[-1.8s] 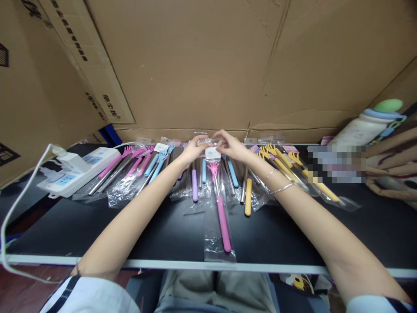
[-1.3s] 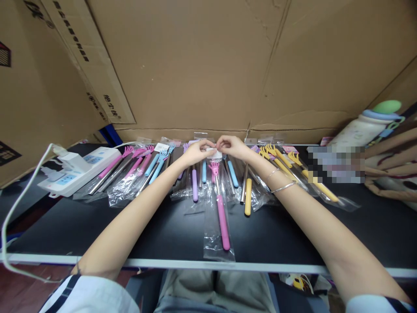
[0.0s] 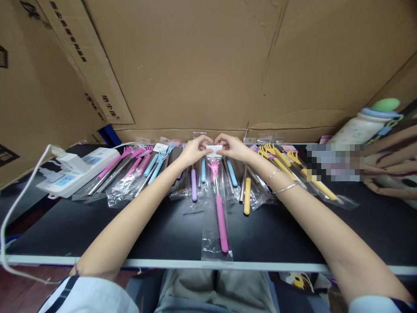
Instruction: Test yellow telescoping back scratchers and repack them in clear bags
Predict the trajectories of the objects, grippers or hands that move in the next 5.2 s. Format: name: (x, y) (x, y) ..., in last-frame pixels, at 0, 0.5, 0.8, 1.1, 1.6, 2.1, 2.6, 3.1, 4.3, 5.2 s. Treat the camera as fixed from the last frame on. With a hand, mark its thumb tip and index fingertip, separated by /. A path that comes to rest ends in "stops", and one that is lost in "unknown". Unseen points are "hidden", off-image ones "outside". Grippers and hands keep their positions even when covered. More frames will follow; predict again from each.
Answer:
pink back scratcher in clear bag: (218, 199) (218, 197) (218, 198) (218, 197) (233, 180) (241, 194) (223, 206) (227, 208) (237, 208) (238, 212)
left hand: (211, 151)/(212, 145) (209, 150)/(210, 146) (208, 151)/(212, 146) (205, 152)/(211, 146) (196, 141)/(204, 132) (197, 183)/(202, 190) (191, 213)/(184, 217) (200, 218)/(196, 218) (209, 220)/(207, 222) (206, 210)/(209, 207)
right hand: (217, 154)/(216, 146) (218, 168)/(214, 168) (226, 254)/(217, 236) (228, 243)/(219, 236) (279, 217)/(271, 213) (295, 192)/(293, 194) (300, 183)/(277, 192) (278, 189)/(274, 186) (302, 181)/(277, 190) (298, 211)/(307, 237)

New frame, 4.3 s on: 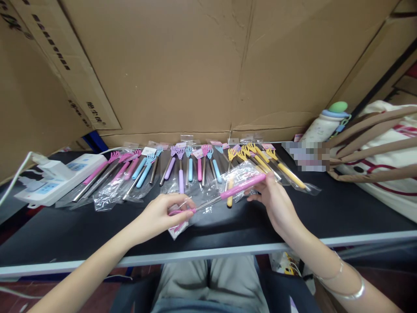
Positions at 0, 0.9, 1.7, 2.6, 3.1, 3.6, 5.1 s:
pink back scratcher in clear bag: (218, 198) (219, 202) (216, 160) (207, 168) (208, 186) (208, 184) (207, 177)
left hand: (194, 212)/(193, 214) (190, 201)/(195, 201) (212, 174)/(214, 166) (218, 190)/(215, 170) (212, 210)/(216, 187) (213, 222)/(215, 200) (215, 218)/(214, 208)
right hand: (268, 170)/(252, 181) (267, 196)/(276, 218) (248, 182)/(234, 192) (220, 192)/(225, 184) (219, 210)/(221, 200) (219, 213)/(215, 208) (217, 215)/(218, 204)

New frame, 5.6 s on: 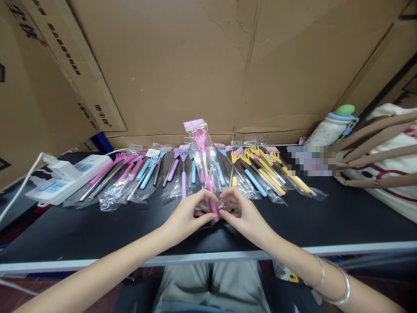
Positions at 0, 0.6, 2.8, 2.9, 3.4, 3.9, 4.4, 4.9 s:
pink back scratcher in clear bag: (207, 172) (205, 174) (298, 169) stops
yellow telescoping back scratcher: (290, 174) (290, 174) (290, 174) (290, 174) (290, 174) (290, 171) (290, 169) (305, 157)
left hand: (216, 215)/(216, 204) (215, 212)/(214, 200) (193, 216)/(200, 226) (193, 216)/(200, 227) (193, 216)/(199, 225) stops
right hand: (220, 211)/(222, 200) (217, 213)/(219, 197) (316, 182)/(318, 178) (317, 184)/(318, 179) (321, 181)/(320, 181) (290, 176)/(297, 176) (295, 177)/(296, 176) (310, 172)/(310, 166)

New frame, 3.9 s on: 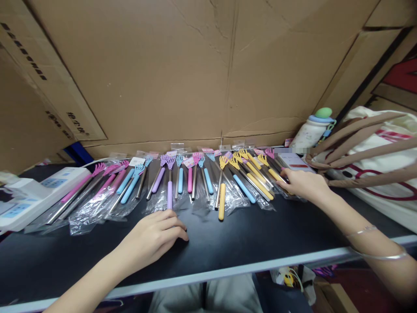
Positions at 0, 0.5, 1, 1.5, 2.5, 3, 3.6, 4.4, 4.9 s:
yellow telescoping back scratcher: (276, 175) (276, 172) (289, 160) (229, 180) (194, 183) (193, 189) (195, 177) stops
left hand: (177, 230)/(184, 239) (176, 230)/(182, 240) (175, 230)/(183, 239) (194, 215)/(201, 207) (191, 204)/(194, 204) (182, 190)/(186, 186) (170, 180)/(173, 177) stops
right hand: (277, 179)/(284, 178) (281, 179)/(283, 178) (295, 174)/(295, 168) (247, 196)/(238, 185) (208, 191)/(205, 186) (207, 196)/(203, 192) (227, 176)/(233, 176) (225, 178)/(231, 178) (223, 179)/(229, 181)

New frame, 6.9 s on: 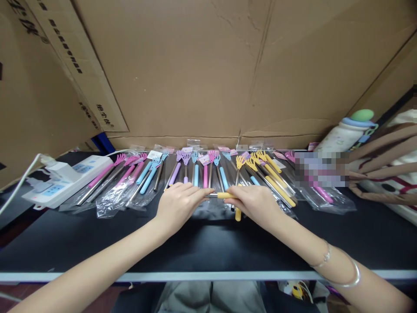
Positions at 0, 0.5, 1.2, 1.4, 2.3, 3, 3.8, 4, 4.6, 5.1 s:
yellow telescoping back scratcher: (213, 196) (213, 198) (215, 187) (216, 188) (216, 193) (215, 192) (220, 186) (224, 184) (207, 146) (197, 181)
left hand: (210, 196)/(211, 190) (213, 200)/(213, 194) (197, 185)/(200, 181) (198, 188)/(193, 185) (200, 192)/(198, 193) (202, 192)/(199, 191) (196, 187)/(190, 184) (184, 183)/(180, 182) (96, 176)/(103, 174) (109, 185)/(114, 183)
right hand: (225, 200)/(233, 198) (222, 203)/(230, 200) (232, 194)/(231, 190) (234, 192)/(236, 188) (232, 197)/(232, 198) (231, 196)/(234, 193) (256, 188)/(256, 185) (271, 188)/(270, 185) (326, 186)/(328, 179) (288, 183)/(280, 176)

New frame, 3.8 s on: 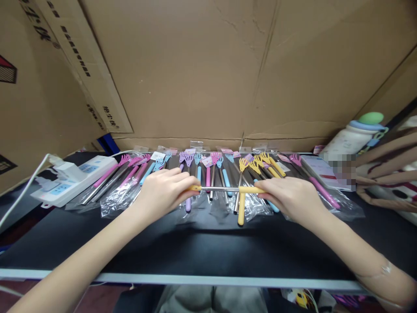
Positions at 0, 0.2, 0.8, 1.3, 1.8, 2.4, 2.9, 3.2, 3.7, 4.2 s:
yellow telescoping back scratcher: (223, 189) (226, 187) (210, 148) (199, 183) (201, 186) (208, 202) (217, 198) (221, 199) (221, 202) (220, 188)
left hand: (199, 190)/(193, 186) (187, 185)/(183, 184) (101, 177)/(108, 175) (113, 185)/(119, 184) (118, 187)/(121, 184) (165, 196)/(164, 195) (200, 195)/(195, 196) (209, 199)/(203, 200) (217, 201)/(206, 202) (164, 187)/(159, 188)
right hand: (259, 192)/(259, 189) (275, 192)/(274, 189) (333, 191)/(334, 183) (293, 188)/(284, 180) (293, 190)/(283, 182) (260, 209)/(255, 207) (243, 203)/(242, 202) (242, 201)/(246, 201) (229, 200)/(235, 204) (273, 189)/(275, 188)

